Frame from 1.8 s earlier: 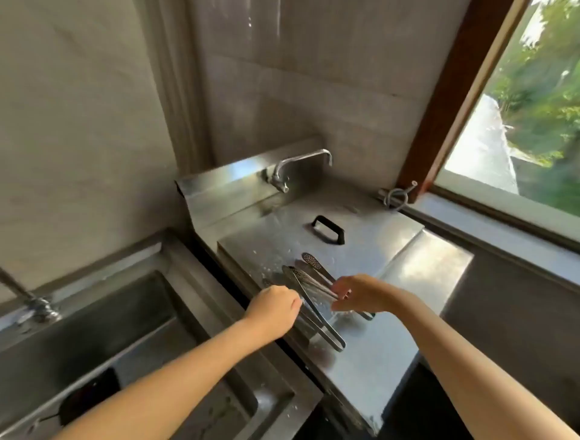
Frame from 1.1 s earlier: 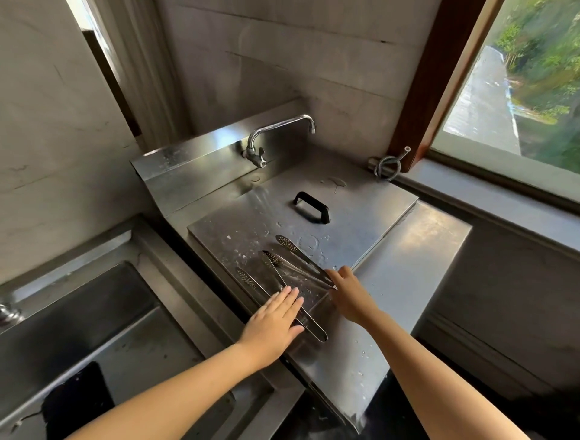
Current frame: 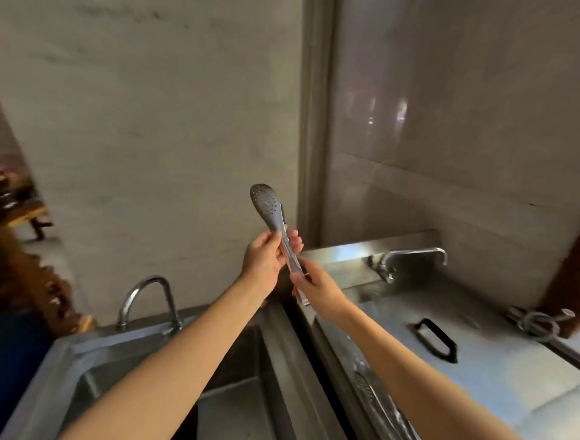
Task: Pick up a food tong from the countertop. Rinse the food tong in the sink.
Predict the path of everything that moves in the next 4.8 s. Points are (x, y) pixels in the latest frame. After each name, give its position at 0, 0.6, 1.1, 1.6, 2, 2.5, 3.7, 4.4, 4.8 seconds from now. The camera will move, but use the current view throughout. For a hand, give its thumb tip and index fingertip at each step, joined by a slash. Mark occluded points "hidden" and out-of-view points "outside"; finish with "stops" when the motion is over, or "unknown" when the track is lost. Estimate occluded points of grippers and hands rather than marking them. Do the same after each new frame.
perforated steel food tongs: (284, 243) (106, 288) (63, 367) (114, 391) (131, 394) (134, 393) (128, 391) (126, 396) (124, 396)
left hand: (280, 233)/(289, 229) (101, 267)/(111, 275) (64, 344)/(77, 349) (120, 369)/(124, 377) (136, 373)/(139, 382) (138, 373)/(141, 382) (126, 372)/(139, 377) (120, 373)/(132, 373) (119, 371)/(132, 378)
right hand: (295, 273)/(292, 270) (100, 326)/(121, 326) (158, 332)/(160, 344) (166, 344)/(165, 325) (178, 343)/(167, 323) (177, 339)/(166, 323) (124, 352)/(134, 351) (125, 350)/(128, 356) (129, 340)/(138, 354)

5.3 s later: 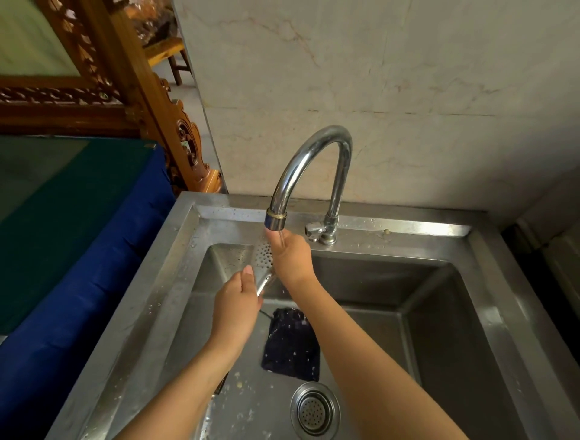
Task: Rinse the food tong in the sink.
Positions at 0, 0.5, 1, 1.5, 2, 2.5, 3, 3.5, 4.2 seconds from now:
perforated steel food tongs: (247, 308) (260, 308) (289, 291) (289, 290) (288, 295) (292, 299) (293, 298) (289, 303) (295, 302)
left hand: (245, 264)/(259, 273) (274, 259)/(284, 267) (279, 225)/(290, 232) (274, 218)/(295, 243) (283, 218)/(292, 230) (284, 222)/(290, 252) (286, 223)/(292, 245) (269, 222)/(281, 246) (272, 242)/(273, 227)
right hand: (263, 226)/(271, 250) (284, 230)/(285, 256) (285, 296)/(288, 286) (279, 290)/(279, 308) (278, 299)/(275, 311) (280, 299)/(277, 311) (281, 296)/(275, 303) (280, 306)/(276, 318) (286, 309)/(297, 325)

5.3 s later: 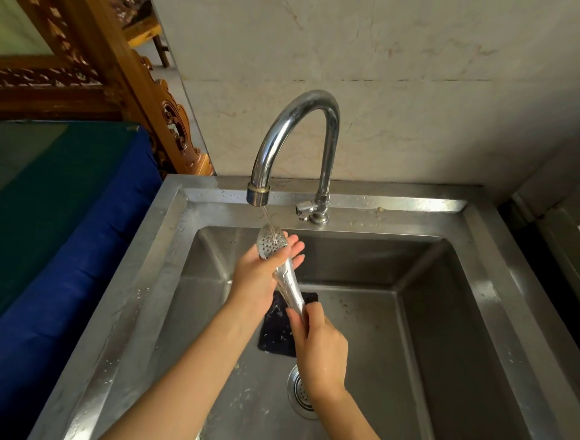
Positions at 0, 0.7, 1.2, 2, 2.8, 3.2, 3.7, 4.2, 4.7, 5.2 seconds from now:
perforated steel food tongs: (293, 292) (294, 287) (295, 282) (285, 268) (253, 232) (253, 246) (253, 275) (258, 274) (280, 246) (277, 246)
left hand: (292, 249)/(290, 238) (274, 221)/(282, 224) (285, 233)/(295, 233) (249, 196)/(273, 218) (239, 247)/(240, 236) (264, 234)/(273, 220) (254, 224)/(273, 247) (275, 226)/(288, 240) (279, 175)/(292, 207) (278, 198)/(289, 230)
right hand: (288, 309)/(300, 323) (290, 297)/(301, 311) (289, 291)/(300, 308) (290, 303)/(295, 293) (287, 214)/(284, 256) (259, 191)/(249, 217) (258, 200)/(268, 201) (280, 175)/(280, 199) (265, 274)/(261, 275) (266, 270)/(257, 270)

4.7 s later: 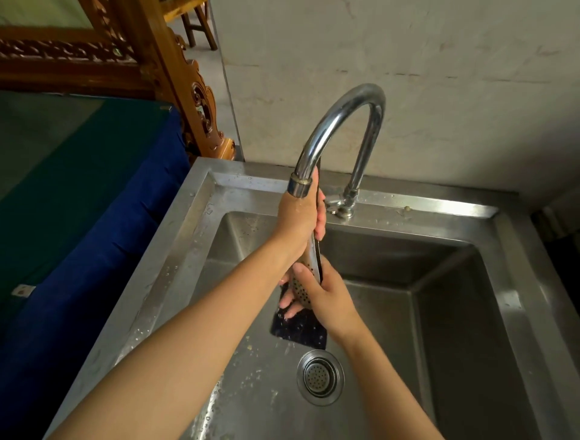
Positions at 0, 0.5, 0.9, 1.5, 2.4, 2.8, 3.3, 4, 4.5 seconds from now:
perforated steel food tongs: (310, 238) (307, 237) (298, 204) (306, 223) (299, 213) (304, 251) (298, 246) (314, 212) (301, 265)
left hand: (316, 168)/(326, 200) (312, 190)/(319, 222) (309, 220)/(315, 213) (310, 217)/(319, 225) (284, 225)/(300, 250) (298, 272)/(294, 299) (282, 248)/(318, 282) (325, 240)/(335, 247) (320, 306)/(325, 309)
right hand: (293, 264)/(288, 264) (295, 260)/(285, 259) (321, 220)/(290, 239) (314, 240)/(298, 248) (321, 246)/(313, 231) (339, 187)/(314, 205) (305, 186)/(298, 201) (316, 172)/(302, 194) (300, 200)/(281, 229)

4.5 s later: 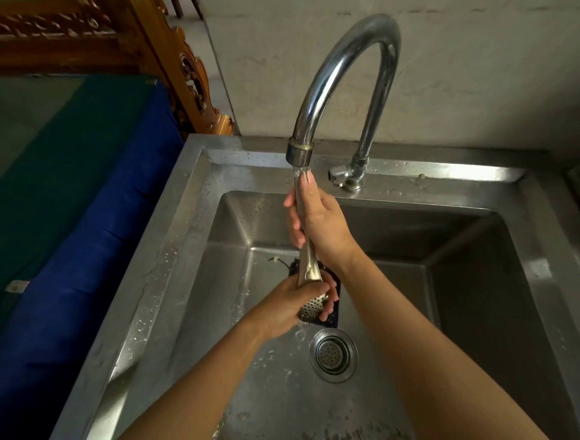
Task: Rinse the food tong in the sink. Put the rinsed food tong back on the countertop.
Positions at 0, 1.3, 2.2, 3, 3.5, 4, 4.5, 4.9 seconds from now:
perforated steel food tongs: (307, 245) (351, 236) (341, 263) (401, 364) (394, 365) (389, 350) stops
left hand: (330, 287)/(335, 289) (315, 219)/(321, 162) (331, 203)/(329, 219) (340, 350)/(334, 330) (344, 397)/(330, 362) (416, 370)/(407, 369) outside unknown
right hand: (303, 173)/(283, 206) (364, 266)/(368, 283) (356, 310)/(366, 322) (402, 381)/(409, 386) (395, 377)/(408, 373) (480, 369)/(485, 345) outside unknown

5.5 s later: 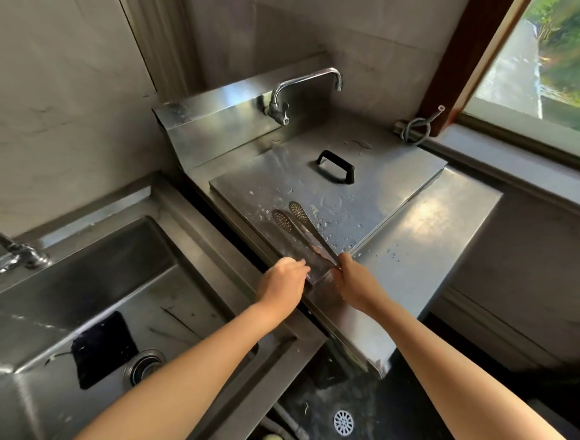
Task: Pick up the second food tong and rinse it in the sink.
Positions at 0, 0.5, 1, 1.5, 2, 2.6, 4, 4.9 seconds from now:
perforated steel food tongs: (317, 247) (290, 201) (110, 117) outside outside (22, 358) (12, 351) (13, 348)
left hand: (303, 268)/(308, 262) (301, 295)/(301, 262) (49, 129)/(64, 119) outside outside outside/(1, 321) outside outside
right hand: (331, 267)/(340, 270) (306, 226)/(314, 230) (107, 147)/(128, 159) outside outside outside outside outside

